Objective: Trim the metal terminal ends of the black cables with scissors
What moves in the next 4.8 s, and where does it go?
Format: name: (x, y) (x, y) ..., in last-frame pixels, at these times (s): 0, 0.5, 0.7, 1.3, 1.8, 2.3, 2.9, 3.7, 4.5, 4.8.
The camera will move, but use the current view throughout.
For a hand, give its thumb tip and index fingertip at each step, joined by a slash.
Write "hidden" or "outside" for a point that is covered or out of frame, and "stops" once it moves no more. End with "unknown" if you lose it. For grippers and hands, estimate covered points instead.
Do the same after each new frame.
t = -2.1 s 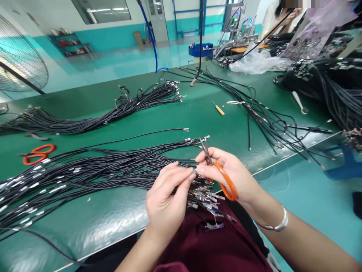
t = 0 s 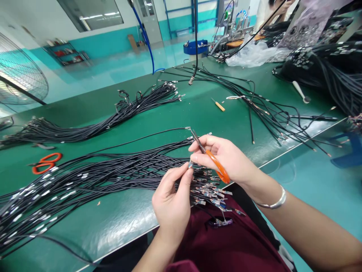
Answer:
orange-handled scissors: (211, 157) (220, 172) (222, 190) (222, 149) (206, 138) (207, 119) (207, 123) (220, 154) (228, 190) (227, 191)
black cable with metal terminal: (191, 164) (203, 171) (206, 175) hidden hidden hidden hidden hidden hidden hidden
black cable with metal terminal: hidden hidden hidden hidden (193, 139) (192, 131) (192, 133) (198, 155) (201, 181) (202, 182)
left hand: (190, 173)/(188, 165) (199, 179)/(205, 175) (198, 181)/(206, 179) (192, 160)/(195, 157) (189, 143)/(191, 141) (190, 136)/(195, 131) (190, 137)/(194, 134) (201, 164)/(201, 160) (201, 179)/(202, 182) (201, 181)/(202, 186)
right hand: (191, 158)/(191, 151) (207, 167)/(204, 165) (216, 178)/(211, 178) (217, 146)/(212, 141) (202, 137)/(197, 136) (191, 127)/(190, 123) (191, 129)/(190, 125) (200, 154)/(203, 147) (214, 194)/(214, 185) (214, 195)/(215, 186)

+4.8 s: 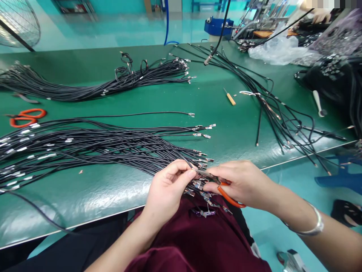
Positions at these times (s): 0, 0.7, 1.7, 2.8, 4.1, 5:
orange-handled scissors: (219, 187) (222, 188) (230, 160) (236, 175) (234, 175) (237, 177)
black cable with metal terminal: (195, 172) (196, 174) (202, 155) (204, 153) stops
left hand: (195, 171)/(195, 177) (196, 173)/(196, 180) (200, 156)/(202, 157) (202, 152)/(203, 156) (205, 153)/(205, 155) (205, 154)/(205, 157)
right hand: (205, 189)/(207, 179) (206, 189)/(210, 186) (205, 159)/(209, 152) (213, 175)/(211, 185) (211, 176)/(215, 187) (215, 180)/(221, 188)

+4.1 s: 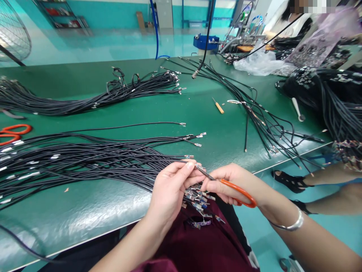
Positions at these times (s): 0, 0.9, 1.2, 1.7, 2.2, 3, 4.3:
orange-handled scissors: (224, 184) (227, 186) (225, 184) (225, 184) (224, 183) (230, 161) (193, 113)
black cable with metal terminal: (195, 165) (196, 166) (196, 165) (196, 165) (196, 166) (197, 156) (171, 119)
left hand: (195, 164)/(195, 165) (195, 165)/(196, 168) (195, 165)/(196, 167) (195, 165)/(196, 167) (195, 164)/(195, 167) (191, 157)/(192, 155) (172, 123)/(170, 124)
right hand: (202, 186)/(208, 197) (205, 191)/(213, 198) (202, 187)/(208, 196) (202, 188)/(216, 197) (202, 186)/(220, 195) (206, 159)/(209, 152) (171, 114)/(174, 110)

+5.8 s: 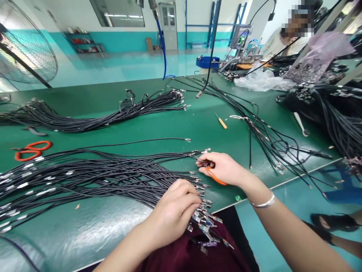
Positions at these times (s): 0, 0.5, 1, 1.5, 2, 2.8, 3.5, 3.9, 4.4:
orange-handled scissors: (209, 171) (211, 152) (205, 142) (203, 144) (202, 146) (203, 147) (208, 189) (215, 221) (210, 231)
black cable with metal terminal: hidden (190, 155) (184, 151) (183, 150) (182, 150) (183, 150) (185, 175) (185, 202) (180, 219)
left hand: (197, 204)/(205, 209) (185, 161)/(191, 156) (177, 154)/(184, 150) (180, 155)/(186, 149) (180, 156)/(184, 149) (179, 156)/(184, 152) (187, 181)/(190, 179) (186, 204)/(185, 213) (181, 218)/(184, 229)
right hand: (202, 170)/(198, 166) (193, 156)/(193, 151) (188, 147)/(188, 139) (185, 147)/(186, 142) (185, 148)/(186, 144) (185, 148)/(187, 143) (192, 176)/(195, 176) (193, 213)/(193, 203) (195, 230)/(196, 218)

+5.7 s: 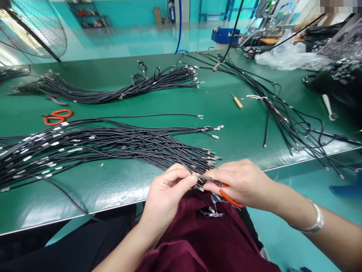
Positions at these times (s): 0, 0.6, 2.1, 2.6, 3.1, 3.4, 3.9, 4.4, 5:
orange-handled scissors: (221, 190) (222, 189) (234, 141) (239, 160) (216, 117) (221, 103) (223, 107) (223, 114) (224, 112)
black cable with metal terminal: (196, 177) (196, 175) (209, 146) (209, 170) hidden hidden hidden hidden hidden
left hand: (196, 176)/(197, 185) (198, 177)/(199, 183) (205, 149)/(210, 147) (200, 178)/(211, 172) (197, 122)/(200, 118) (195, 117)/(202, 117) (195, 118)/(202, 113) (196, 119)/(202, 113) (196, 120)/(200, 117)
right hand: (207, 186)/(208, 184) (210, 185)/(208, 184) (212, 145)/(213, 142) (223, 151)/(221, 151) (203, 119)/(202, 116) (200, 108)/(201, 107) (203, 111)/(205, 109) (204, 115)/(204, 111) (204, 114)/(205, 109)

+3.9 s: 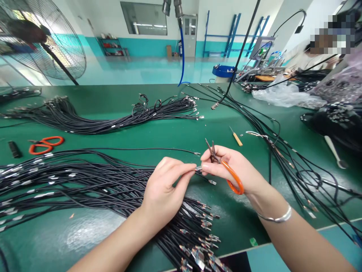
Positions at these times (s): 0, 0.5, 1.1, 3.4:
orange-handled scissors: (224, 165) (224, 174) (225, 172) hidden
left hand: (191, 172)/(199, 168) (193, 174)/(200, 169) (192, 175)/(198, 172) (149, 182)/(150, 182)

